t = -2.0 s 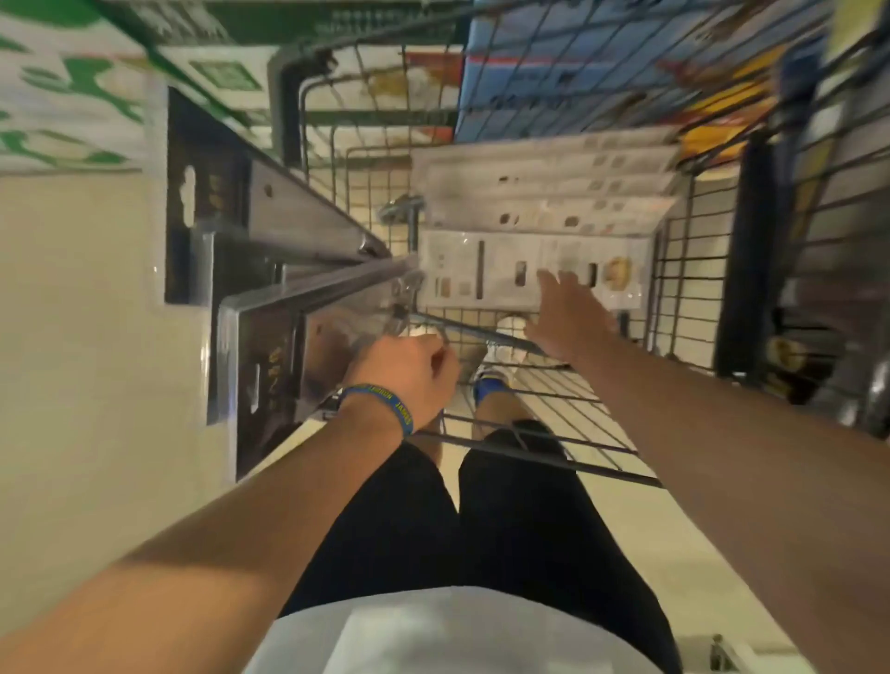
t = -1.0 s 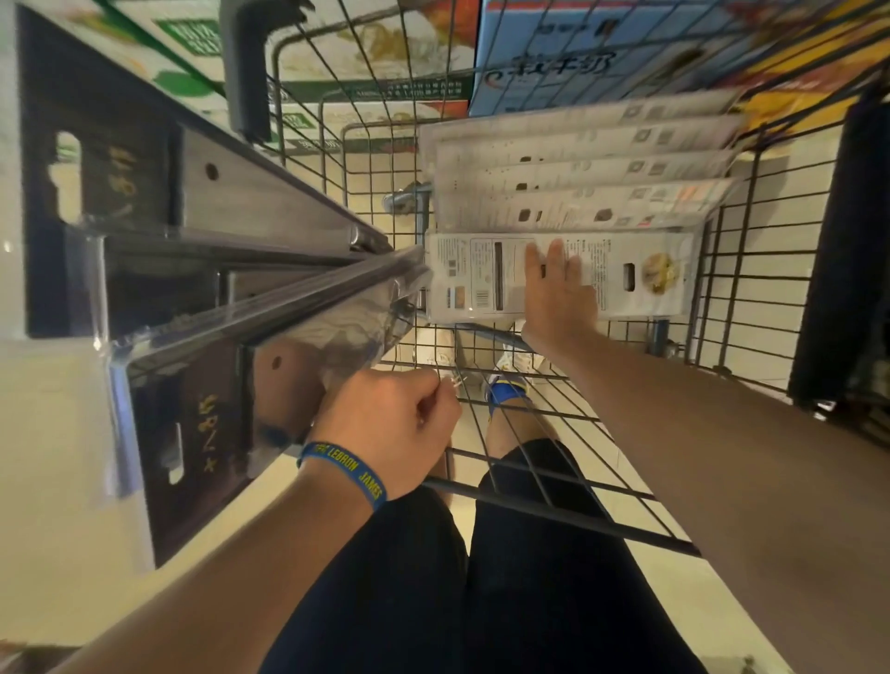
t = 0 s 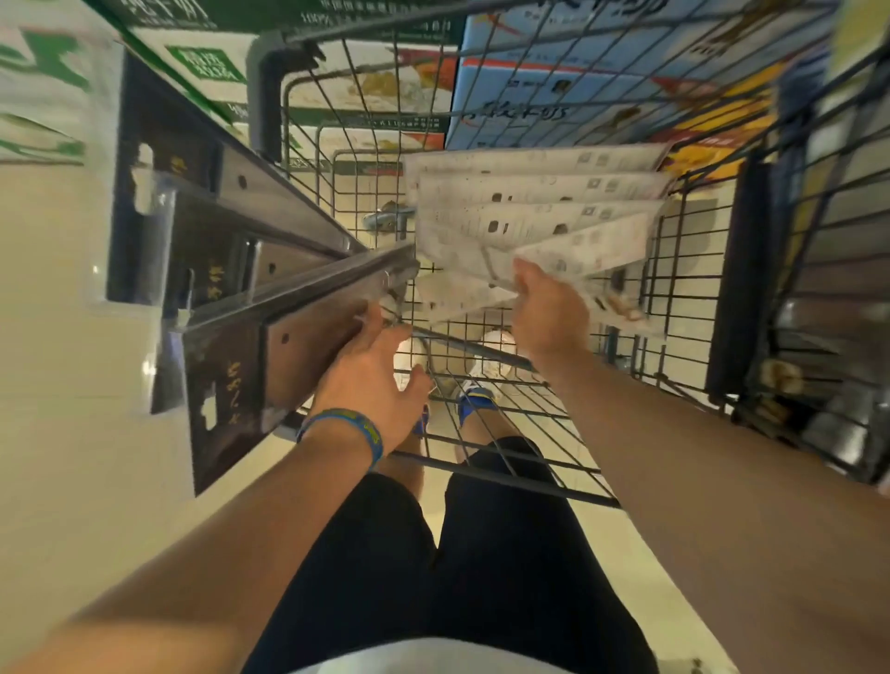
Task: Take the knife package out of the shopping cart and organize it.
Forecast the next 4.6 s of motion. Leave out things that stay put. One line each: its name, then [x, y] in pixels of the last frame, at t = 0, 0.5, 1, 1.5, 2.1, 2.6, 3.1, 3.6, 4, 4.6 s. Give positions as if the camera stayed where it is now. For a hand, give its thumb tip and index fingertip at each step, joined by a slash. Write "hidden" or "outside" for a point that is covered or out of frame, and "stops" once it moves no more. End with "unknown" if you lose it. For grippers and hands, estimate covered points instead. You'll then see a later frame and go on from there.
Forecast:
black cleaver package with white back: [535, 283] [517, 278] [499, 282] [675, 140] hidden hidden hidden outside outside outside
stack of black cleaver packages: [250, 285] [250, 285] [252, 266] [196, 398] hidden hidden hidden hidden hidden hidden
left hand: [416, 366]/[408, 333] [454, 298]/[448, 281] [364, 300]/[361, 256] [299, 269]/[280, 243] outside/[787, 193] unknown
right hand: [518, 291]/[514, 257] [502, 344]/[540, 279] [542, 313]/[543, 329] [649, 237]/[657, 237] unknown

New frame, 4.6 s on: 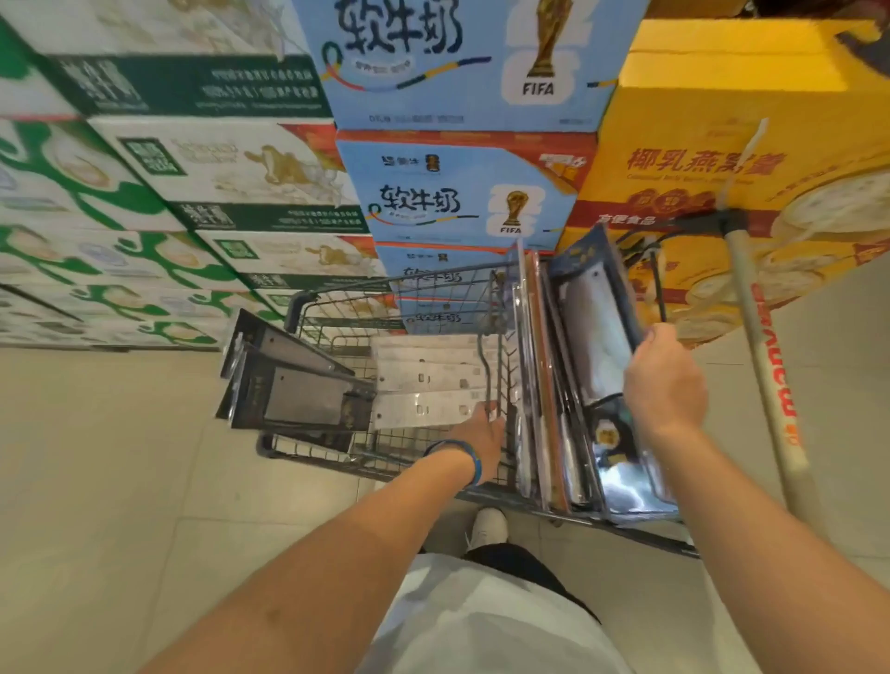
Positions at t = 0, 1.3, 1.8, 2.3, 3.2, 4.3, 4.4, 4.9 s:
black cleaver package with white back: [609, 375] [536, 391] hidden hidden hidden hidden hidden hidden
stack of black cleaver packages: [299, 386] [262, 390] [266, 395] [259, 425] [268, 408] [282, 411] stops
stack of white and yellow knife packages: [428, 381] [428, 381] [428, 381] [428, 381] [424, 365] [417, 375] [417, 376] [403, 371]
left hand: [499, 418]/[488, 404] [315, 394]/[322, 387] unknown
right hand: [659, 344]/[652, 352] [354, 458]/[357, 453] [350, 393]/[334, 427] [345, 422]/[352, 426] [421, 383]/[413, 363] [425, 389]/[437, 363] [426, 391]/[435, 368] [413, 387]/[412, 366]

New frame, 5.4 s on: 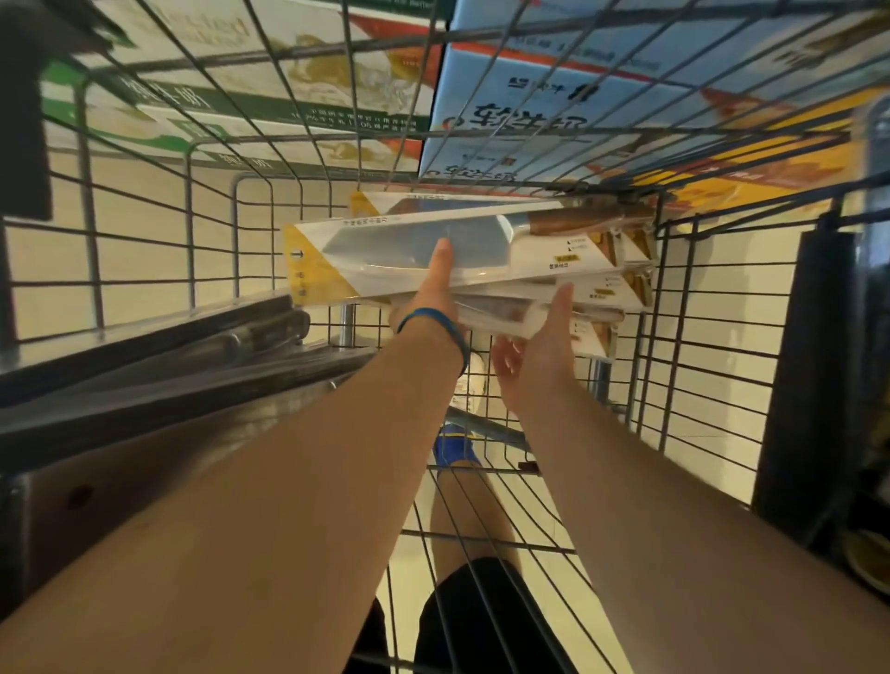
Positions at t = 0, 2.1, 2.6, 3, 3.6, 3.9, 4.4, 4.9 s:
stack of white and yellow knife packages: [470, 264] [504, 236] [509, 251] [509, 288] [495, 247] [492, 241] [492, 252] [482, 241]
left hand: [453, 238]/[443, 282] [453, 281]/[465, 284] [458, 314]/[468, 315] unknown

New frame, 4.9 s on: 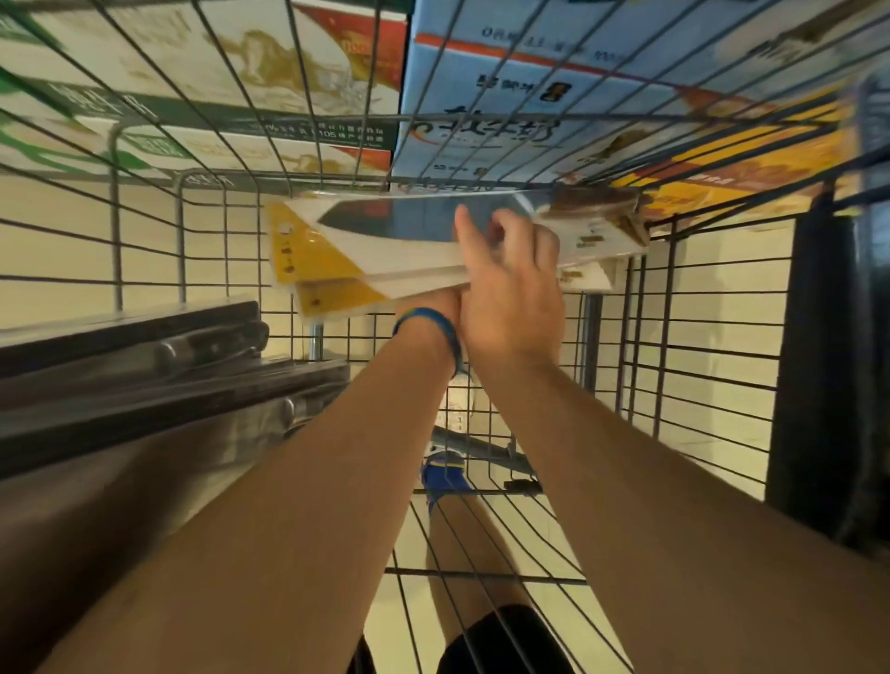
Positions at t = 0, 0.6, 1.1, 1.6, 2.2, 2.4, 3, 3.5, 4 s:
stack of white and yellow knife packages: [459, 250] [476, 262] [472, 274] [478, 300] stops
left hand: [425, 279]/[426, 283] [441, 281]/[455, 307] [446, 310]/[454, 340] [462, 354]/[469, 396] unknown
right hand: [483, 273]/[467, 198] [507, 358]/[502, 359] [494, 376]/[480, 382] [508, 408]/[486, 425] unknown

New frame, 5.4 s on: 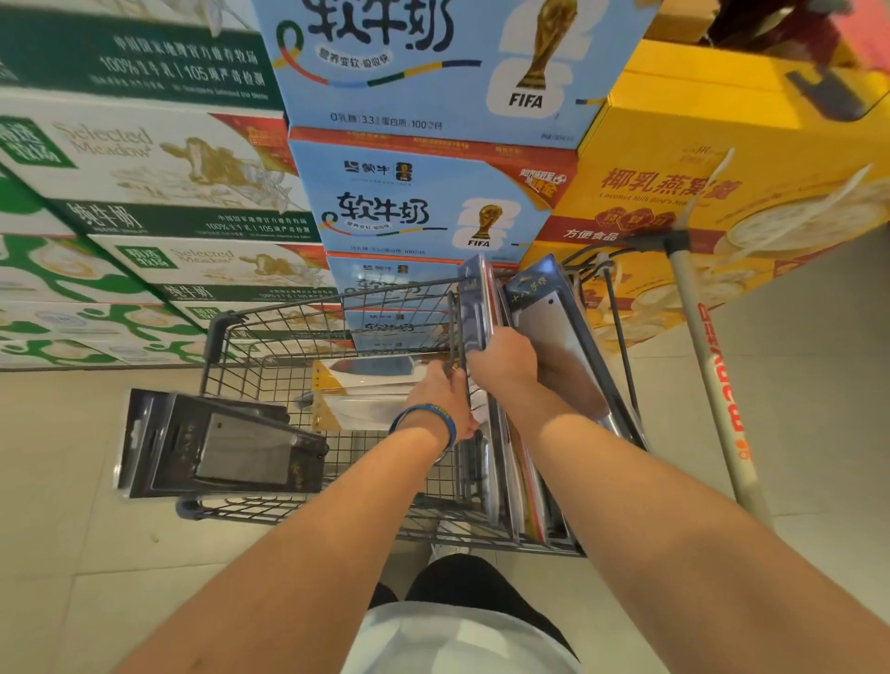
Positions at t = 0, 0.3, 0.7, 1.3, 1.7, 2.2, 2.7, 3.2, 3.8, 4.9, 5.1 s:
slim blue knife package: [483, 375] [519, 322] [514, 219] [338, 186] [328, 271] [358, 295] [347, 416] [354, 452] [340, 470] [368, 461] [357, 466]
slim knife package with food picture on white back: [506, 389] [545, 336] [556, 232] [255, 272] [237, 354] [318, 310] [360, 417] [364, 452] [352, 471] [376, 465] [367, 469]
black cleaver package: [487, 405] [487, 405] [487, 405] [487, 405] [487, 405] [487, 405] [487, 405] [487, 405] [487, 405] [510, 399] [516, 393]
left hand: [462, 381]/[452, 380] [470, 366]/[453, 366] [520, 384]/[498, 312] [235, 319]/[245, 228] unknown
right hand: [473, 348]/[481, 353] [508, 339]/[516, 347] [488, 259]/[503, 234] [287, 348]/[294, 271] [263, 442]/[280, 350] [319, 222]/[369, 246] [352, 401]/[351, 398] [343, 455]/[336, 461] [357, 457]/[360, 475] [503, 382]/[521, 378] [515, 372]/[519, 372]

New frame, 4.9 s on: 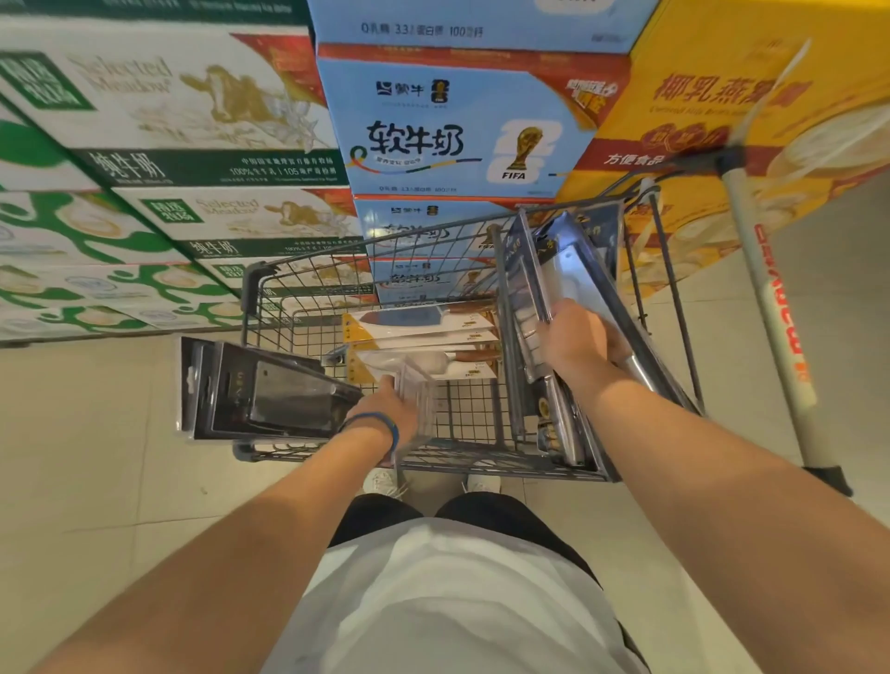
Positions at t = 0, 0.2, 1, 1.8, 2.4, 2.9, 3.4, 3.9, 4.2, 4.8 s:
slim blue knife package: [412, 403] [401, 407] [380, 415] [372, 411] [390, 420] [362, 402] [362, 399] [368, 412] [398, 408] [422, 429]
slim knife package with food picture on white back: [420, 406] [411, 410] [392, 418] [405, 402] [423, 360] [389, 344] [395, 351] [413, 393] [417, 409] hidden
black cleaver package: [545, 341] [552, 334] [543, 54] [595, 316] stops
left hand: [407, 398]/[397, 390] [392, 414]/[377, 374] [343, 387]/[348, 364] [412, 362]/[397, 368] [355, 395]/[358, 373] [338, 369]/[340, 356] [336, 375]/[341, 361] [339, 376]/[350, 367] [384, 383]/[378, 354] [404, 386]/[405, 378]
right hand: [544, 319]/[562, 315] [559, 307]/[562, 307] [449, 212]/[479, 211] [399, 455]/[404, 456] [419, 384]/[429, 378] [374, 352]/[395, 314] [393, 322]/[403, 318] [436, 362]/[416, 356] [397, 386]/[400, 381] [445, 349]/[426, 342]

